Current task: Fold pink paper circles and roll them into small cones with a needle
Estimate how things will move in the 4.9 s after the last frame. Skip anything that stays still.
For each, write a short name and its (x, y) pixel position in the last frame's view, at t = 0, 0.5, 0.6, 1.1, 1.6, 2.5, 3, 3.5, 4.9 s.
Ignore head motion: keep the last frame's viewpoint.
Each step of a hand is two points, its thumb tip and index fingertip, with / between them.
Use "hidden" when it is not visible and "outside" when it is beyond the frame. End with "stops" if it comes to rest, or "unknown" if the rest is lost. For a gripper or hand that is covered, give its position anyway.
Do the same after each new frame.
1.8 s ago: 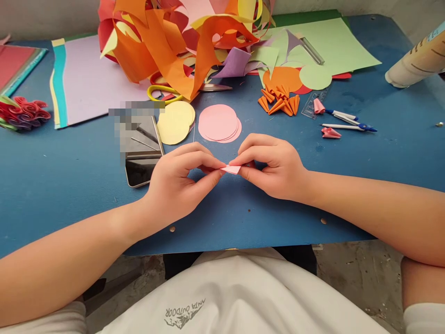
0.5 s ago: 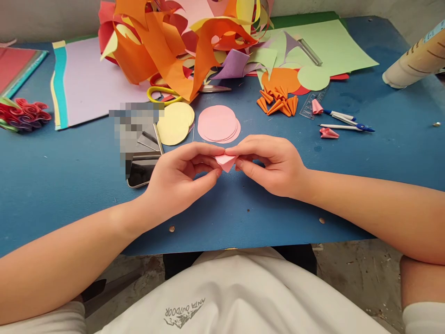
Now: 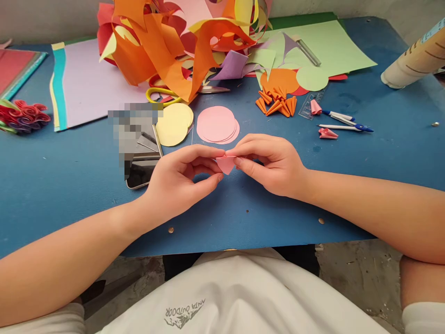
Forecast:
folded pink paper circle: (227, 164) (226, 162) (228, 164) (227, 170) (232, 185) (231, 193) (225, 175) (220, 170) (220, 174)
left hand: (224, 179)/(227, 157) (230, 170)/(228, 161) (230, 168)/(228, 164) (229, 175)/(225, 166) (231, 187)/(228, 172) (230, 190)/(225, 201) (229, 185)/(222, 189) (225, 178)/(217, 186) (223, 181)/(217, 182)
right hand: (238, 161)/(226, 162) (235, 167)/(222, 165) (231, 172)/(225, 171) (230, 173)/(234, 180) (231, 179)/(235, 189) (231, 183)/(245, 191) (232, 168)/(241, 177) (227, 174)/(230, 165) (233, 176)/(232, 178)

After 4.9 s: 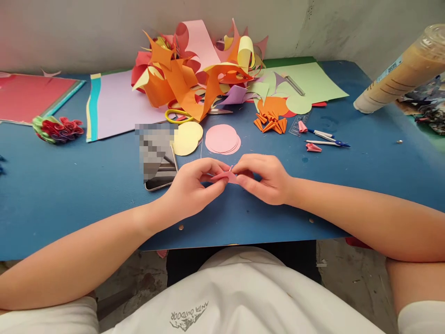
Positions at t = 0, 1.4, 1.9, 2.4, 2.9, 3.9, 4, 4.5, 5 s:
folded pink paper circle: (226, 176) (246, 218) (231, 209) (228, 183) (226, 179) stops
long thin metal needle: (202, 149) (190, 171) (208, 172) (242, 173) (238, 182) (239, 172) (238, 173) (236, 165) (236, 172)
left hand: (229, 183)/(224, 184) (239, 220)/(238, 221) (235, 219)/(251, 205) (237, 187)/(220, 182) (239, 184)/(220, 180) (242, 190)/(235, 188) (243, 189)/(237, 187) (234, 183)/(231, 189) (238, 187)/(232, 192)
right hand: (237, 177)/(236, 180) (197, 159)/(202, 163) (194, 151)/(194, 156) (250, 159)/(250, 161) (247, 166)/(250, 170) (234, 183)/(235, 183) (235, 183)/(235, 183) (232, 179)/(236, 182) (234, 184)/(235, 184)

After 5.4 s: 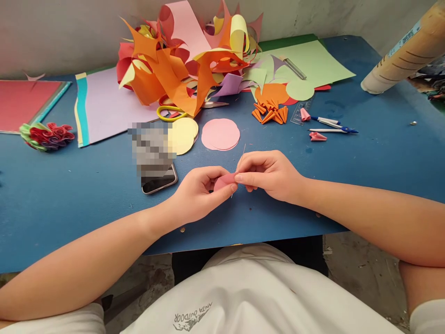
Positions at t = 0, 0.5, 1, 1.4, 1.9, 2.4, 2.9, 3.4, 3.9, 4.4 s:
long thin metal needle: (238, 171) (239, 170) (237, 167) (239, 166) (238, 165) (237, 166) (223, 172) (234, 168) stops
right hand: (234, 180)/(239, 183) (234, 183)/(236, 183) (232, 183)/(235, 181) (230, 180)/(237, 179) (230, 181)/(236, 178) (231, 182)/(239, 183) (229, 191)/(243, 184) (232, 180)/(234, 178) (235, 179)/(239, 184) (234, 183)/(236, 184)

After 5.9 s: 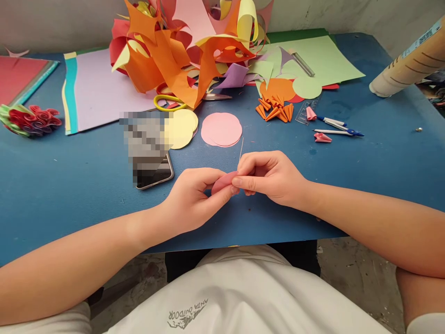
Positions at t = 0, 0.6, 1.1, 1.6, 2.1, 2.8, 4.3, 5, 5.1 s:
long thin metal needle: (239, 162) (242, 171) (244, 168) (244, 166) (245, 168) stops
left hand: (238, 188)/(233, 198) (233, 186)/(222, 202) (233, 185)/(230, 196) (232, 184)/(230, 195) (233, 185)/(232, 190) (236, 188)/(233, 194) (232, 188)/(230, 196) stops
right hand: (233, 187)/(242, 185) (232, 190)/(242, 189) (235, 183)/(234, 185) (234, 184)/(233, 184) (236, 185)/(238, 187) (236, 186)/(236, 187) (235, 188)/(237, 189) stops

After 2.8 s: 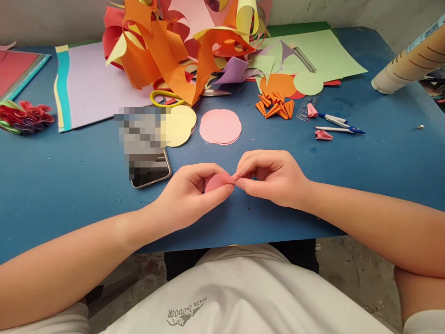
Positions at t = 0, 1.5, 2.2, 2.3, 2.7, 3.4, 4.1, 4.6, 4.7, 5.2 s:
right hand: (235, 185)/(235, 186) (234, 186)/(236, 188) (235, 186)/(235, 189) (236, 187)/(235, 190) (236, 190)/(239, 193) (235, 188)/(248, 189) (235, 183)/(236, 186) (236, 183)/(241, 187) (234, 185)/(244, 187) (234, 193)/(250, 191)

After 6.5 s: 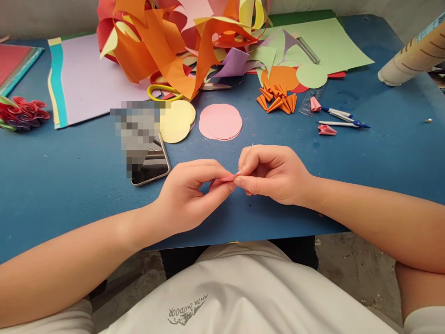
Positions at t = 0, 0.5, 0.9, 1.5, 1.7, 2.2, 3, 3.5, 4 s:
left hand: (233, 183)/(233, 193) (234, 184)/(229, 195) (233, 183)/(232, 194) (233, 186)/(235, 196) (231, 186)/(228, 197) (234, 181)/(222, 196) (234, 182)/(230, 191) (233, 182)/(227, 194) (235, 181)/(220, 196)
right hand: (235, 194)/(249, 185) (233, 185)/(234, 181) (236, 182)/(238, 183) (237, 191)/(240, 189) (235, 189)/(238, 187) (233, 184)/(244, 184) (235, 180)/(234, 181) (232, 184)/(235, 182) (235, 179)/(239, 183)

